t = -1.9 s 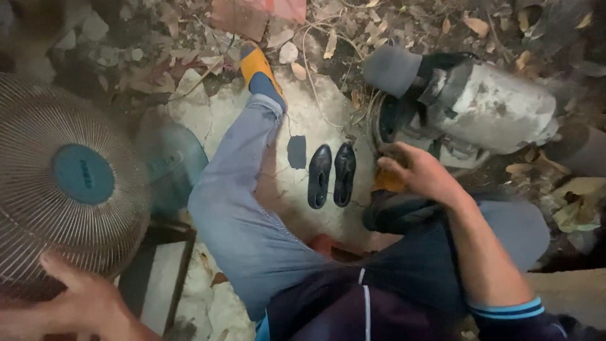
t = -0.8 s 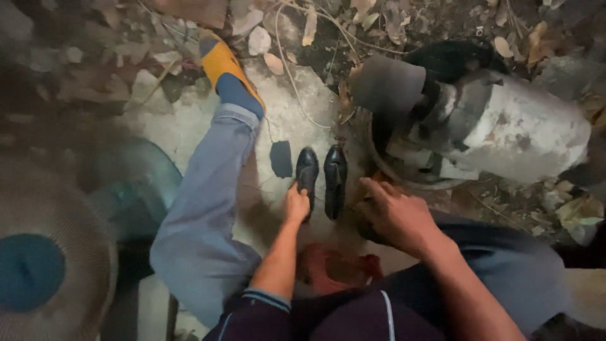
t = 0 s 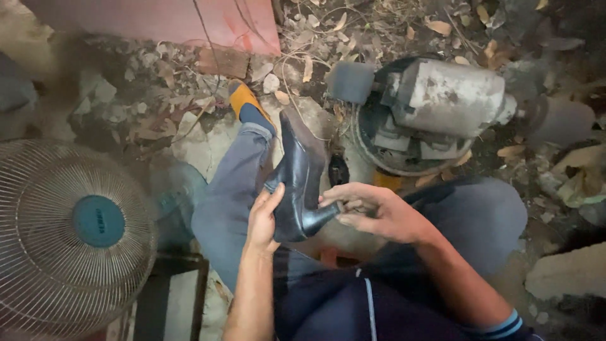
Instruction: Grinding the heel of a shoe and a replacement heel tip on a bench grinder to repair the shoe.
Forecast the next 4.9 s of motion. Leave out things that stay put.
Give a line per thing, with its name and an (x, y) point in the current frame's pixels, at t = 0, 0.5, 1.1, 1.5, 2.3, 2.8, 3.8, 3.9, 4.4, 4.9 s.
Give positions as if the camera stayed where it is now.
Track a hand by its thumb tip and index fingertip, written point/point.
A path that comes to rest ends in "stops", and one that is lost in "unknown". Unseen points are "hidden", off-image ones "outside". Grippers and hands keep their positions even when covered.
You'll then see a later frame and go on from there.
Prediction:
black high-heeled ankle boot: (298, 182) (282, 206) (299, 183) (298, 147) (295, 126) (295, 125) (297, 120) (296, 123) (302, 134) (299, 126)
left hand: (281, 177)/(291, 180) (282, 227)/(237, 188) (298, 161)/(246, 125) (299, 112)/(288, 108) (312, 79)/(296, 100) (306, 82)/(298, 100) (308, 79)/(301, 97) (315, 78)/(298, 99) (305, 100)/(296, 99) (316, 80)/(302, 100)
right hand: (340, 221)/(322, 193) (318, 197)/(310, 179) (324, 157)/(321, 149) (329, 123)/(328, 120) (329, 108)/(327, 109) (330, 106)/(328, 109) (330, 104)/(328, 109) (330, 104)/(328, 108) (325, 111)/(325, 109) (332, 102)/(327, 106)

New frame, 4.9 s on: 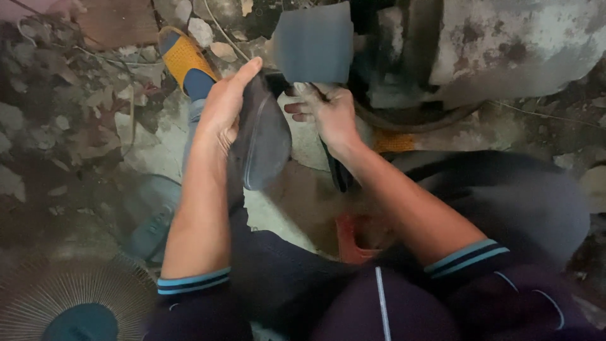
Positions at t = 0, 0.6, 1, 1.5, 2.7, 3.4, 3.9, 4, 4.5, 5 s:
black high-heeled ankle boot: (262, 131) (276, 140) (273, 129) (279, 139) (261, 97) (256, 96) (258, 95) (246, 112) (186, 301) outside
left hand: (260, 58)/(253, 77) (255, 84)/(248, 81) (261, 108)/(235, 91) (263, 72)/(251, 85) (279, 108)/(245, 78) (276, 109)/(233, 82) (277, 108)/(238, 80) (259, 124)/(212, 98) outside/(169, 302) outside
right hand: (298, 85)/(292, 85) (297, 95)/(294, 90) (292, 104)/(288, 93) (297, 86)/(291, 88) (295, 93)/(294, 88) (295, 101)/(289, 91) (293, 99)/(290, 88) (275, 115)/(274, 100) outside/(207, 337) outside

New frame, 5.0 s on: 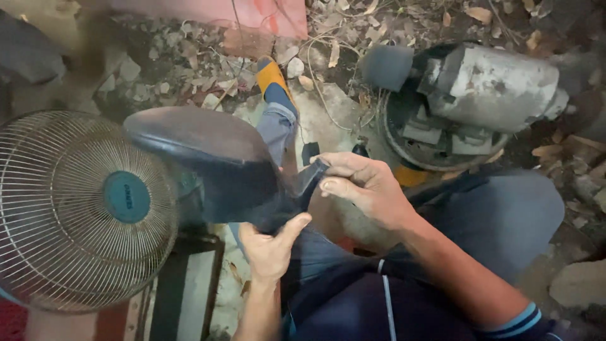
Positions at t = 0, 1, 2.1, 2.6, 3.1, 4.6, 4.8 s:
black high-heeled ankle boot: (227, 169) (329, 90) (342, 80) (339, 80) (318, 67) (341, 53) (341, 52)
left hand: (311, 215)/(290, 201) (321, 76)/(318, 95) (346, 57)/(336, 78) (337, 69)/(331, 86) (332, 107)/(326, 92) (338, 86)/(333, 79) (339, 86)/(334, 78)
right hand: (325, 183)/(316, 158) (344, 106)/(342, 103) (360, 92)/(358, 96) (352, 96)/(352, 96) (347, 101)/(347, 99) (358, 86)/(358, 89) (358, 87)/(358, 89)

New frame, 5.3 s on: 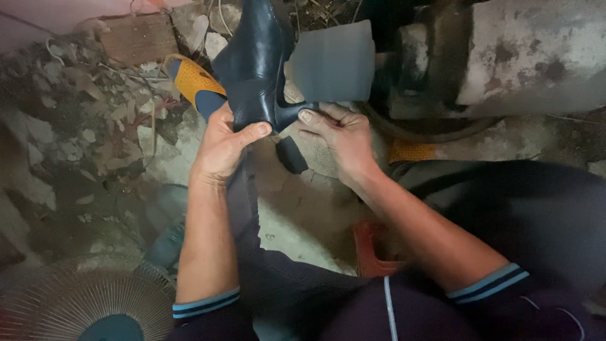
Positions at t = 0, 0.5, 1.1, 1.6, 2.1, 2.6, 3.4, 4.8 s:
black high-heeled ankle boot: (254, 68) (251, 70) (186, 97) (230, 245) (215, 94) (257, 69) (271, 168) (289, 175)
left hand: (276, 126)/(266, 117) (271, 130)/(261, 116) (261, 170)/(246, 145) (259, 181)/(234, 172) (266, 157)/(247, 132) (271, 113)/(264, 107) (274, 146)/(256, 109) (267, 138)/(255, 116)
right hand: (301, 113)/(304, 105) (299, 115)/(302, 108) (281, 142)/(285, 123) (277, 164)/(263, 149) (293, 140)/(290, 129) (306, 109)/(308, 105) (302, 122)/(304, 109) (302, 121)/(304, 109)

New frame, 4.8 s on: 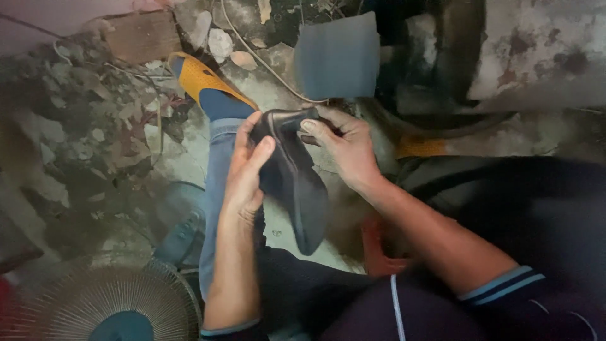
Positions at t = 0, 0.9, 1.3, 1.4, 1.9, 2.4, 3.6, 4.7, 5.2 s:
black high-heeled ankle boot: (292, 175) (285, 157) (294, 151) (294, 149) (283, 118) (275, 114) outside (293, 281) (338, 173)
left hand: (268, 139)/(257, 116) (273, 101)/(265, 97) (278, 131)/(253, 99) (281, 133)/(250, 95) (298, 139)/(249, 97) (305, 127)/(252, 115) outside (350, 316)/(279, 276) (363, 216)/(317, 182)
right hand: (304, 121)/(306, 108) (312, 104)/(311, 97) (310, 112)/(310, 104) (307, 113)/(308, 103) (309, 114)/(311, 103) (312, 112)/(313, 103) outside (311, 335)/(302, 321) (370, 147)/(364, 131)

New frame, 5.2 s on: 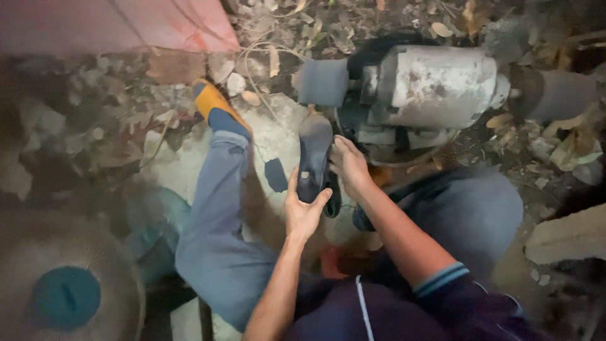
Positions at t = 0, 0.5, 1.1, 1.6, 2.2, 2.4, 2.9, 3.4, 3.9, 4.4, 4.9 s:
black high-heeled ankle boot: (313, 159) (315, 126) (318, 128) (316, 138) (321, 131) (321, 142) (317, 156) (314, 158) (321, 127) (322, 128) (316, 158)
left hand: (328, 188)/(297, 166) (328, 142)/(303, 125) (329, 144)/(304, 124) (322, 166)/(298, 142) (326, 159)/(303, 133) (326, 172)/(303, 146) (324, 186)/(301, 161) (322, 189)/(294, 164) (327, 154)/(303, 128) (329, 158)/(303, 130) (322, 192)/(297, 163)
right hand: (338, 140)/(335, 138) (332, 113)/(329, 107) (333, 116)/(328, 114) (328, 118)/(326, 110) (335, 109)/(336, 107) (334, 120)/(331, 115) (332, 123)/(330, 115) (329, 131)/(325, 119) (336, 109)/(335, 105) (334, 110)/(334, 103) (335, 128)/(329, 117)

